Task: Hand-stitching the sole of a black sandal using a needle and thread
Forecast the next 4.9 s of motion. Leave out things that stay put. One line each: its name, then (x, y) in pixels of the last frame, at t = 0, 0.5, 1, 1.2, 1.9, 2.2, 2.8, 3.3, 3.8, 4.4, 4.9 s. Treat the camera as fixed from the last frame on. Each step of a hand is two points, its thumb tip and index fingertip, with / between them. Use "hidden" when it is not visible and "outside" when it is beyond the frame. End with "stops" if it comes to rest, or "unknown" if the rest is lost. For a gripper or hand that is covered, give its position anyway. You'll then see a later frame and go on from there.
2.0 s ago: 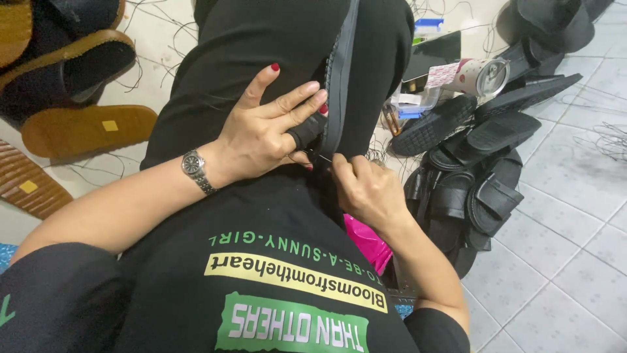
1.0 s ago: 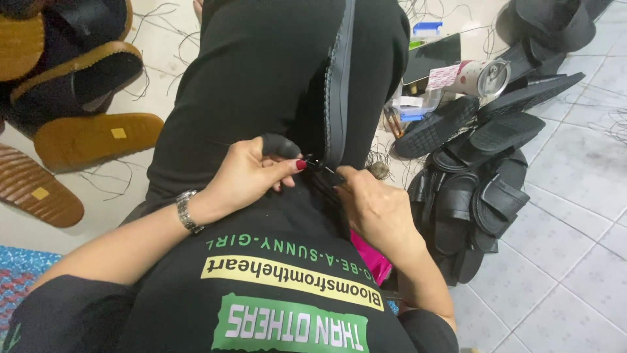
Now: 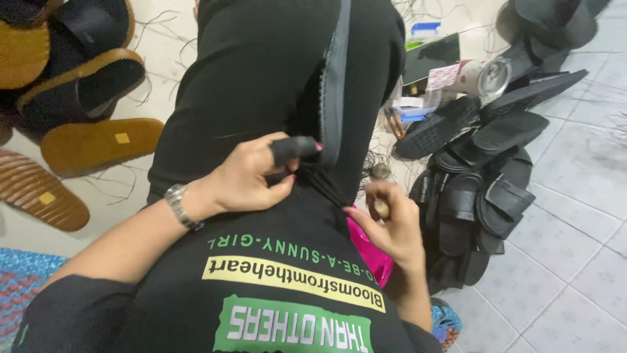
wooden-handled stitching awl: (380, 207) (369, 205) (334, 208) (412, 217) (437, 182) (346, 195) (341, 191) (354, 175) (351, 179) (331, 174) (323, 174)
black thread: (323, 186) (325, 188) (299, 189) (298, 159) (272, 136) (306, 172) (309, 168) (273, 140) (256, 137) stops
left hand: (293, 180)/(304, 163) (313, 174)/(321, 148) (301, 197)/(297, 183) (203, 106)/(199, 97) (186, 55)/(140, 53) (286, 169)/(272, 169) (302, 135)/(293, 151) (217, 102)/(202, 81) (305, 166)/(284, 178) (288, 160)/(278, 184) (285, 161)/(274, 187)
right hand: (353, 213)/(360, 194) (338, 207)/(341, 205) (314, 194)/(312, 185) (405, 186)/(404, 186) (427, 165)/(434, 161) (325, 183)/(331, 172) (312, 180)/(314, 183) (353, 189)/(336, 158) (354, 189)/(328, 163) (337, 184)/(324, 162) (331, 183)/(320, 172)

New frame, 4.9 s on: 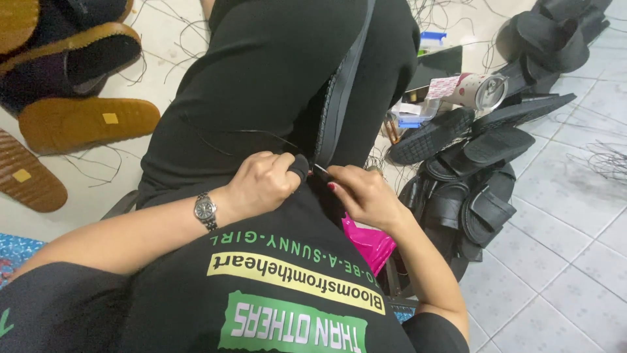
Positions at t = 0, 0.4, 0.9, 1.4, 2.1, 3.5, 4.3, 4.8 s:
black sandal: (341, 83) (337, 81) (346, 78) (358, 87) (346, 82) (340, 81) (344, 77) (347, 79)
wooden-handled stitching awl: (329, 175) (319, 165) (335, 172) (381, 209) (369, 203) (507, 221) (354, 177) (357, 177)
black thread: (263, 134) (258, 131) (289, 146) (333, 185) (330, 179) (295, 150) (321, 158) (270, 132)
left hand: (293, 160)/(279, 185) (292, 162)/(275, 182) (305, 184)/(303, 191) (315, 193)/(319, 165) (316, 170)/(313, 151) (185, 66)/(168, 69) (309, 128)/(302, 140) (175, 83)/(177, 60)
right hand: (337, 184)/(326, 172) (331, 178)/(325, 162) (339, 182)/(340, 167) (383, 219)/(362, 180) (336, 198)/(340, 194) (491, 191)/(504, 183) (328, 171)/(329, 176) (357, 191)/(343, 160)

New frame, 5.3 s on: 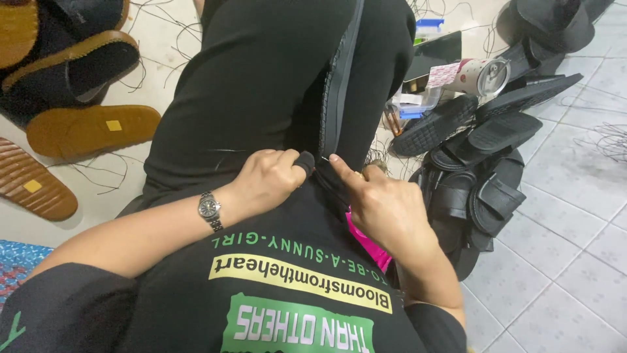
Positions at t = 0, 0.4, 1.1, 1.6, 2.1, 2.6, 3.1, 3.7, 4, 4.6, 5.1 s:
black sandal: (337, 78) (338, 78) (341, 79) (352, 78) (342, 81) (343, 78) (348, 82) (344, 77) stops
wooden-handled stitching awl: (359, 175) (336, 168) (335, 167) (346, 170) (371, 208) (368, 184) (381, 173) (331, 197) (338, 198) (448, 190) (445, 175)
black thread: (227, 152) (227, 155) (304, 152) (317, 162) (333, 187) (329, 171) (343, 171) (307, 161) (309, 161) (306, 156) (343, 179)
left hand: (306, 165)/(288, 176) (296, 162)/(283, 183) (297, 182)/(283, 171) (305, 174)/(309, 160) (309, 163)/(308, 157) (316, 169)/(314, 147) (325, 164)/(321, 158) (302, 190)/(307, 150) (308, 184)/(307, 174) (224, 97)/(236, 109) (296, 161)/(302, 158)
right hand: (357, 186)/(332, 159) (347, 181)/(325, 158) (342, 179)/(341, 166) (357, 181)/(344, 166) (377, 222)/(367, 201) (334, 190)/(339, 190) (354, 173)/(361, 179) (317, 176)/(312, 168) (320, 180)/(316, 173) (427, 158)/(429, 160) (422, 147)/(429, 150)

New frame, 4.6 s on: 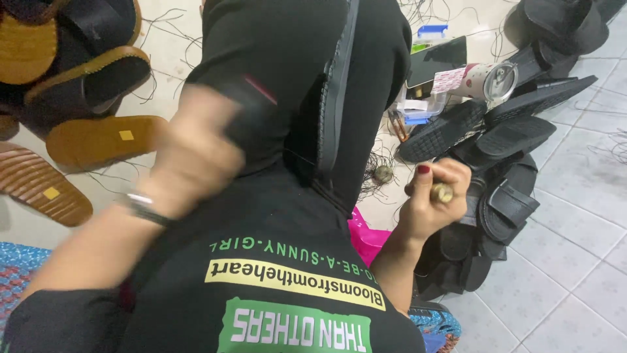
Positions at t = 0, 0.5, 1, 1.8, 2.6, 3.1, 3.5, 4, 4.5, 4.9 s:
black sandal: (334, 86) (335, 83) (338, 84) (345, 71) (344, 70) (342, 72) (346, 71) (342, 75) stops
wooden-handled stitching awl: (442, 193) (439, 178) (401, 157) (356, 174) (317, 228) (355, 171) (347, 169) (333, 166) (325, 166) (334, 167)
black thread: (299, 162) (337, 184) (260, 133) (315, 161) (306, 159) (208, 128) hidden hidden hidden (257, 142)
left hand: (216, 106)/(228, 117) (288, 167)/(294, 164) (168, 82)/(160, 66) (303, 166)/(268, 174) (260, 140)/(264, 150) (301, 171)/(293, 138) (311, 157)/(307, 134) (307, 156)/(291, 142) (301, 160)/(291, 139) (283, 191)/(297, 176)
right hand: (420, 162)/(422, 164) (416, 151)/(422, 154) (391, 146)/(399, 125) (324, 171)/(333, 165) (320, 227)/(304, 208) (350, 183)/(329, 155) (349, 185)/(331, 152) (341, 175)/(325, 154) (328, 181)/(325, 152) (334, 170)/(305, 142)

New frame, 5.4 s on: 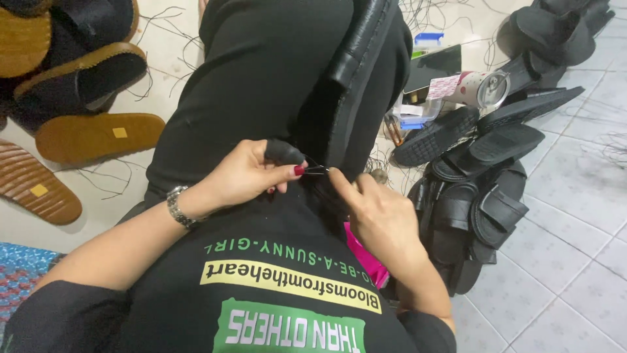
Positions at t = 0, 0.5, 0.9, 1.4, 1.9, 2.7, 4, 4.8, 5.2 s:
black sandal: (353, 78) (351, 75) (347, 78) (349, 82) (314, 73) (316, 109) (316, 106) stops
wooden-handled stitching awl: (351, 184) (370, 204) (381, 199) (396, 186) (351, 185) hidden (295, 185) (299, 188) (297, 183)
black thread: (313, 171) (328, 183) (341, 166) (346, 176) (317, 197) (295, 217) stops
left hand: (300, 175)/(305, 162) (315, 178)/(298, 169) (301, 171)/(311, 140) (322, 172)/(307, 149) (305, 174)/(273, 163) (288, 190)/(257, 184) (290, 185)/(264, 173) stops
right hand: (355, 193)/(334, 173) (372, 216)/(349, 175) (349, 195)/(351, 189) (364, 177)/(366, 175) (352, 193)/(347, 161) (306, 197)/(288, 175) (296, 195)/(292, 171) (301, 198)/(290, 177) (299, 191)/(287, 173)

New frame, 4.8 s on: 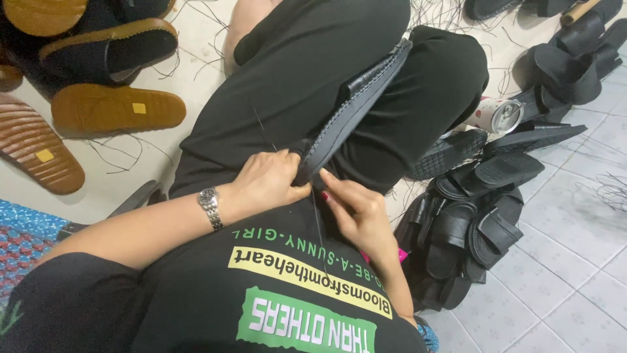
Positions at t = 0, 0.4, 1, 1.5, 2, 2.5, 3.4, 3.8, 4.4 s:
wooden-handled stitching awl: (327, 188) (325, 182) (324, 179) (335, 187) (337, 187) (335, 187) (321, 186) (338, 201) (347, 198)
left hand: (315, 187)/(288, 169) (314, 183)/(286, 166) (302, 183)/(279, 167) (268, 157)/(238, 157) (283, 165)/(260, 161) (279, 166)/(264, 163) (307, 190)/(269, 184) (302, 177)/(279, 160) (301, 174)/(289, 139)
right hand: (328, 198)/(321, 176) (325, 190)/(318, 171) (317, 182)/(319, 166) (327, 190)/(329, 178) (329, 192)/(329, 178) (328, 192)/(328, 178) (317, 197)/(320, 178) (344, 223)/(336, 201) (325, 191)/(326, 188)

